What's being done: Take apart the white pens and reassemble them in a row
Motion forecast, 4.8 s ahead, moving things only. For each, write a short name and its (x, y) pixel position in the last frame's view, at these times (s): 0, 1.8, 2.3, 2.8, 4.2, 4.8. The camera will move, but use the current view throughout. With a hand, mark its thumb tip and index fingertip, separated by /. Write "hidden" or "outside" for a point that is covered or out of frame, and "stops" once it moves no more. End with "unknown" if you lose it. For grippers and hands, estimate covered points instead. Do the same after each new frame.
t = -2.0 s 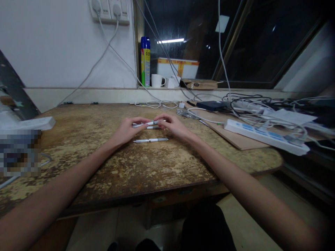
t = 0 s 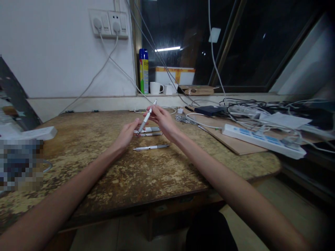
white pen with grey grip: (147, 118) (164, 122) (166, 123) stops
right hand: (151, 106)/(148, 111) (170, 104)/(168, 110) (171, 104)/(168, 110) (175, 101)/(171, 109) stops

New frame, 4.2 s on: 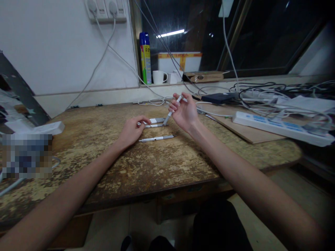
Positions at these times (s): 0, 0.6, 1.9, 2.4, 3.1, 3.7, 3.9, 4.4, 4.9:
white pen with grey grip: (173, 109) (172, 110) (155, 124) (156, 136) stops
left hand: (145, 124)/(152, 125) (146, 125)/(153, 126) (145, 128)/(145, 128) (147, 136)/(148, 137) (150, 125)/(151, 124) (145, 118)/(145, 118) (145, 118)/(144, 120) (143, 120)/(143, 124) (143, 122)/(143, 128)
right hand: (182, 87)/(177, 93) (181, 88)/(176, 94) (162, 125)/(162, 128) (161, 131)/(162, 134) (159, 123)/(159, 123) (159, 121)/(157, 122) (160, 121)/(157, 122) (161, 122)/(156, 121) (162, 124)/(157, 124)

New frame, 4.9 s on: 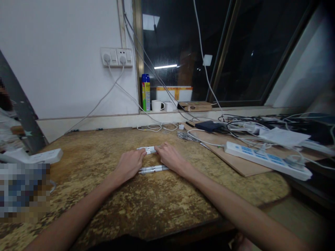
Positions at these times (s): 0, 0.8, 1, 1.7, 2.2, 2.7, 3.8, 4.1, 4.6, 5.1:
white pen with grey grip: (148, 149) (149, 149) (149, 150) (149, 150) (149, 150) (149, 151) (143, 150) (144, 150) (138, 148) (138, 150)
thin pen ink refill: hidden hidden hidden hidden hidden hidden (150, 148) (152, 148) (153, 140) (154, 138)
grey pen grip tip section: hidden (157, 149) (157, 149) (158, 149) (158, 150) (158, 150) (166, 142) (166, 141) (167, 138) (169, 135)
left hand: (144, 153)/(144, 157) (147, 151)/(148, 156) (147, 151)/(148, 156) (148, 152)/(149, 156) (148, 152)/(147, 157) (147, 152)/(146, 161) (145, 151)/(150, 149) (147, 152)/(152, 149) (141, 148)/(144, 142) (142, 149)/(145, 146)
right hand: (162, 154)/(157, 153) (155, 152)/(154, 153) (155, 151)/(154, 152) (154, 152)/(153, 151) (154, 151)/(152, 151) (153, 153)/(152, 152) (163, 142)/(161, 142) (158, 146)/(158, 151) (164, 139)/(163, 143) (165, 138)/(164, 136)

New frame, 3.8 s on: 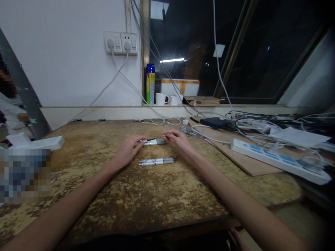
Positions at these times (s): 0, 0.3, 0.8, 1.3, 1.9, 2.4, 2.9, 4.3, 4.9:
thin pen ink refill: (151, 139) (153, 140) (155, 132) (156, 129) (154, 128) (154, 131) (154, 132) (162, 129) (161, 131)
grey pen grip tip section: (168, 135) (169, 133) (170, 130) (171, 128) (171, 127) (171, 129) (171, 130) (175, 135) (175, 136)
left hand: (146, 142)/(151, 141) (147, 144)/(153, 141) (142, 139)/(145, 134) (143, 141)/(146, 137) (144, 141)/(147, 138) stops
right hand: (165, 134)/(163, 135) (159, 138)/(159, 143) (166, 131)/(165, 135) (167, 129)/(167, 128) (166, 129)/(165, 127) (165, 130)/(164, 129) (165, 131)/(164, 129) (174, 125)/(173, 134) (174, 126)/(173, 135)

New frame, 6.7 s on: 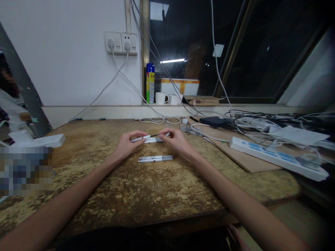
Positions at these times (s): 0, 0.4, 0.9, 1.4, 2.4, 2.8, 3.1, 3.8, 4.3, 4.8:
right hand: (159, 136)/(158, 135) (165, 131)/(161, 131) (164, 130)/(163, 128) (158, 135)/(158, 133) (158, 135)/(156, 135) stops

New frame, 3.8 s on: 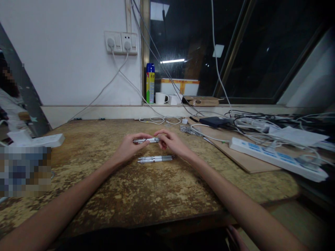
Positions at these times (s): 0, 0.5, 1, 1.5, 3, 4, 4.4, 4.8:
white pen with grey grip: (146, 139) (146, 139) (147, 140) (147, 140) (166, 133) (167, 132) stops
left hand: (151, 142)/(153, 139) (151, 141)/(153, 139) (151, 142)/(153, 139) (151, 142)/(153, 139) (140, 131)/(147, 137) (142, 133)/(148, 139) stops
right hand: (158, 136)/(154, 136) (158, 138)/(154, 135) (157, 138)/(154, 135) (156, 138)/(154, 137) (174, 117)/(171, 121) (175, 117)/(173, 120) stops

